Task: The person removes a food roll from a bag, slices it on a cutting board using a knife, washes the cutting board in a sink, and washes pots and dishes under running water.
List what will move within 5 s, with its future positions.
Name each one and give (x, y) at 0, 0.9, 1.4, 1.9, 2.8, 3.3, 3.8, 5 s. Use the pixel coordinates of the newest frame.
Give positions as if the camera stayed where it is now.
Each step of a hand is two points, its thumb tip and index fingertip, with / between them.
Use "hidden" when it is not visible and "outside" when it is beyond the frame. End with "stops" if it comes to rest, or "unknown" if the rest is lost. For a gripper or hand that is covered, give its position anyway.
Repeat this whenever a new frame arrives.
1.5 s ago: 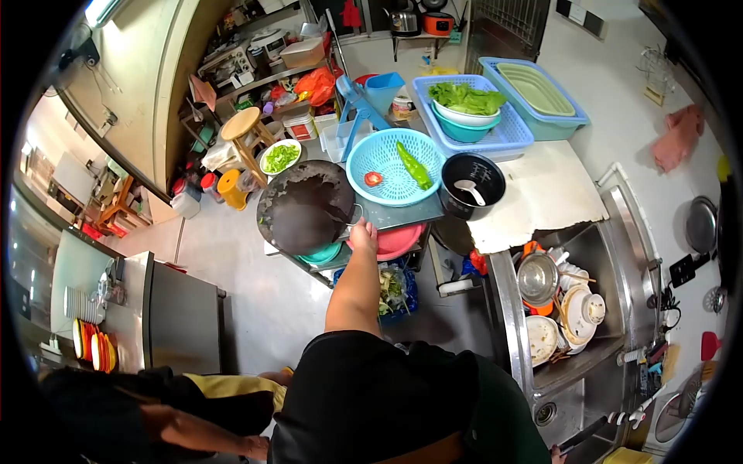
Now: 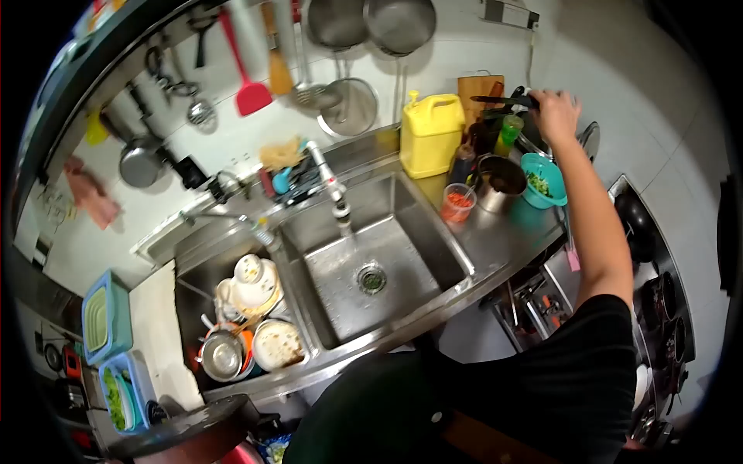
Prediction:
round dark cutting board: (186, 432) (392, 221) (358, 260) (355, 258) (363, 239) (362, 244) (365, 248) (372, 232)
right hand: (537, 98)/(533, 87) (470, 100)/(465, 90) (360, 272)/(357, 272) (375, 279)/(367, 279) (370, 263)/(368, 233) (369, 261)/(369, 233) (377, 264)/(374, 235) (373, 248)/(382, 232)

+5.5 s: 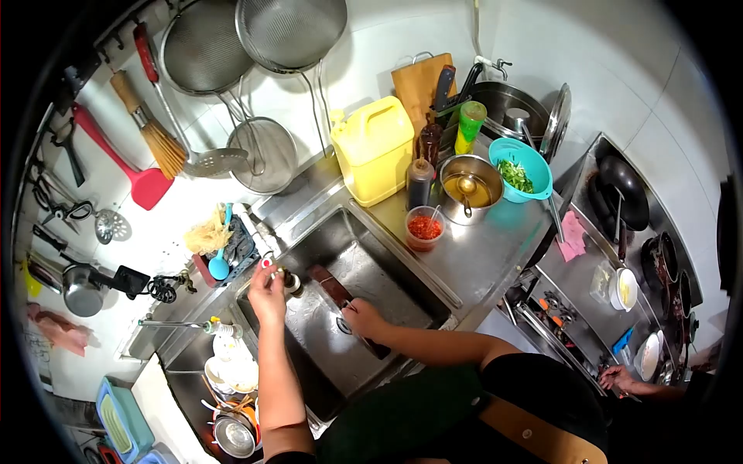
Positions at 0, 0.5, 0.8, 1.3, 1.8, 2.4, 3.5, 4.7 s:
round dark cutting board: (346, 306) (338, 330) (357, 237) (435, 8) (432, 48) (433, 65) (426, 76) (426, 76)
left hand: (279, 275)/(272, 266) (369, 395)/(345, 367) (329, 325)/(291, 304) (411, 58)/(394, 38) (414, 67)/(397, 51) (418, 80)/(406, 68) (372, 311)/(355, 301) outside
right hand: (342, 310)/(348, 317) (288, 302)/(297, 309) (489, 71)/(518, 105) outside outside/(465, 0) (465, 11)/(464, 21) (462, 30)/(456, 31) (266, 417)/(265, 416)

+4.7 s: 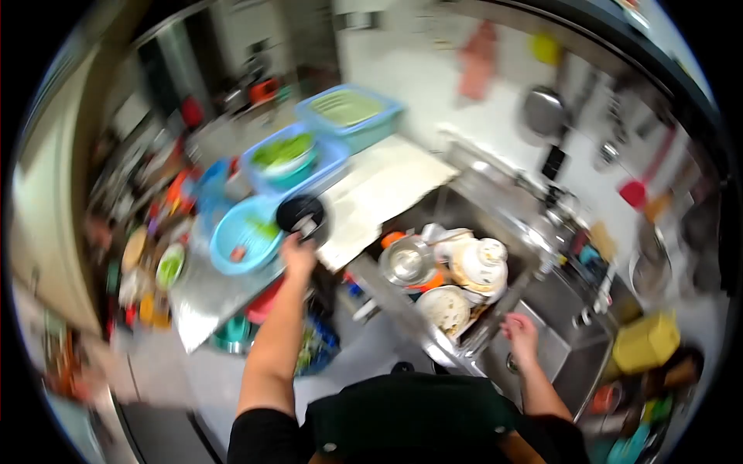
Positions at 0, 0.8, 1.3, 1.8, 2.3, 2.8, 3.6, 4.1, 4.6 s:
white rice paddle: (305, 225) (305, 225) (305, 209) (364, 241) (437, 279) (454, 301) (444, 298) (445, 289) (444, 289)
beige dishcloth: (601, 240) (601, 236) (647, 257) (612, 299) (571, 260) (481, 239) (469, 301) (477, 279) (466, 283)
long metal swivel faucet: (544, 217) (544, 217) (544, 217) (544, 217) (544, 212) (507, 201) stops
left hand: (306, 243)/(297, 234) (340, 216)/(322, 194) (325, 202)/(327, 197) (440, 247)/(452, 224) (472, 272)/(473, 275) (462, 285)/(461, 282) (437, 276)/(435, 282) (449, 283)/(446, 287) (442, 286)/(438, 287)
right hand: (511, 318)/(508, 316) (600, 243)/(610, 238) (644, 265)/(652, 267) (605, 292)/(624, 303) (568, 260)/(576, 252) (478, 242)/(491, 231) (477, 286)/(472, 287) (470, 273)/(471, 276) (475, 268)/(480, 270)

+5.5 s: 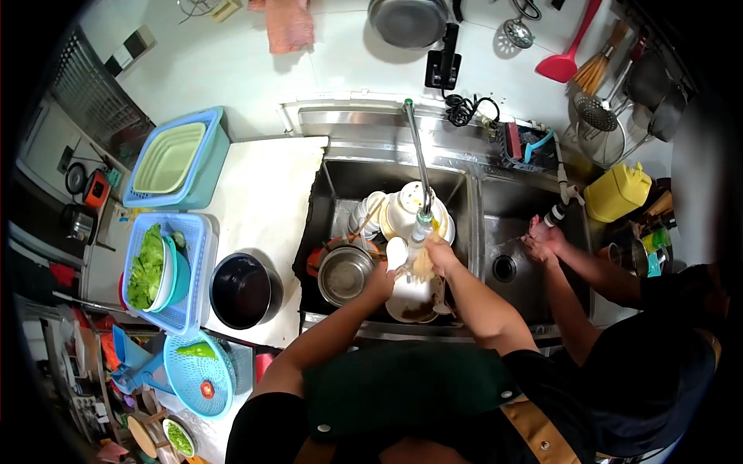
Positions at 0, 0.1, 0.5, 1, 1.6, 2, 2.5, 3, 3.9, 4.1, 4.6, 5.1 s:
black rice cooker pot: (245, 290) (245, 290) (245, 290) (245, 290) (245, 290) (245, 290) (245, 290) (257, 271) (300, 121) (314, 132) (401, 241) (426, 255)
white rice paddle: (396, 254) (396, 260) (393, 254) (412, 253) (400, 232) (319, 228) (270, 226) (270, 226) (270, 226) (270, 226) hidden hidden
beige dishcloth: (423, 261) (404, 255) (420, 261) (433, 238) (424, 271) (444, 281) (443, 284) (443, 289) (469, 295) (464, 289) (428, 285) (472, 258)
left hand: (397, 270)/(393, 269) (397, 274)/(394, 275) (393, 272)/(395, 276) (409, 260)/(415, 264) (397, 235)/(412, 235) (286, 209)/(301, 213) (222, 266)/(208, 260) (225, 275)/(225, 275) (307, 133)/(306, 133) (316, 137)/(318, 133) (373, 238)/(369, 237) (411, 276)/(407, 263)
right hand: (421, 240)/(418, 238) (407, 253)/(404, 246) (423, 239)/(421, 237) (425, 238)/(430, 235) (424, 277)/(425, 270) (442, 279)/(440, 272) (441, 281)/(442, 273) (442, 285)/(442, 275) (468, 290)/(472, 281) (463, 278)/(467, 268) (424, 262)/(421, 258) (468, 244)/(478, 236)

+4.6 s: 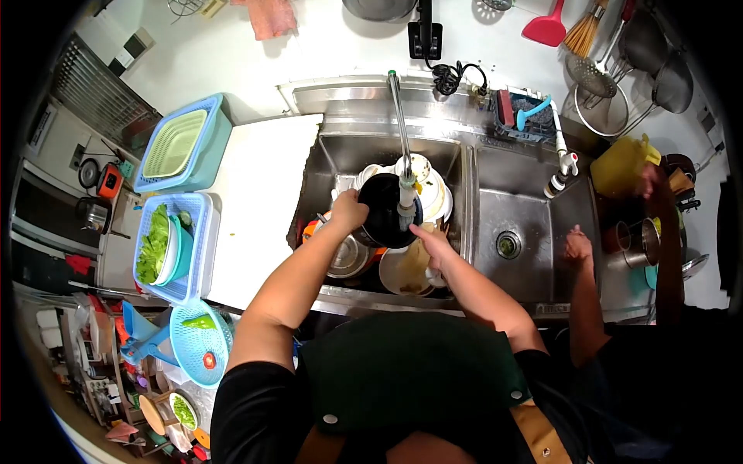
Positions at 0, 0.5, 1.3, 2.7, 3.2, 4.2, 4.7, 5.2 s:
black rice cooker pot: (389, 210) (419, 225) (420, 225) (419, 232) (417, 228) (359, 175) (317, 130) (319, 173)
beige dishcloth: (418, 255) (463, 228) (419, 218) hidden hidden (435, 233) (429, 234) (443, 238)
left hand: (359, 207)/(356, 205) (401, 245)/(399, 233) (401, 249)/(391, 226) (401, 254)/(396, 234) (400, 248)/(392, 232) (346, 205)/(320, 174) (297, 172)/(271, 142) (311, 212)/(309, 199)
right hand: (413, 230)/(411, 228) (458, 213)/(470, 205) (414, 222)/(414, 212) (398, 249)/(401, 243) (405, 244)/(404, 239) (439, 237)/(432, 229) (441, 238)/(436, 227) (452, 237)/(455, 230)

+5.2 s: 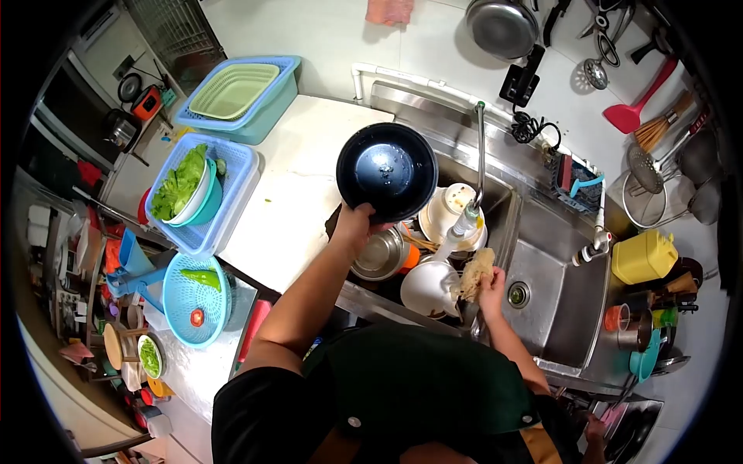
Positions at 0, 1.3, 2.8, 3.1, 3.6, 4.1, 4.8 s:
black rice cooker pot: (387, 173) (415, 243) (280, 238) stops
beige dishcloth: (476, 273) (415, 228) (305, 245) (294, 252) (276, 224) (284, 219) (264, 224)
left hand: (371, 209)/(370, 195) (377, 258)/(369, 222) (255, 234)/(255, 227) (253, 233)/(255, 227) (249, 221)/(252, 220) (254, 235)/(253, 218) (252, 227)/(249, 226)
right hand: (484, 275)/(488, 269) (423, 235)/(422, 234) (295, 243)/(296, 236) (294, 252)/(294, 247) (268, 239)/(268, 228) (301, 231)/(300, 228) (268, 227)/(265, 212)

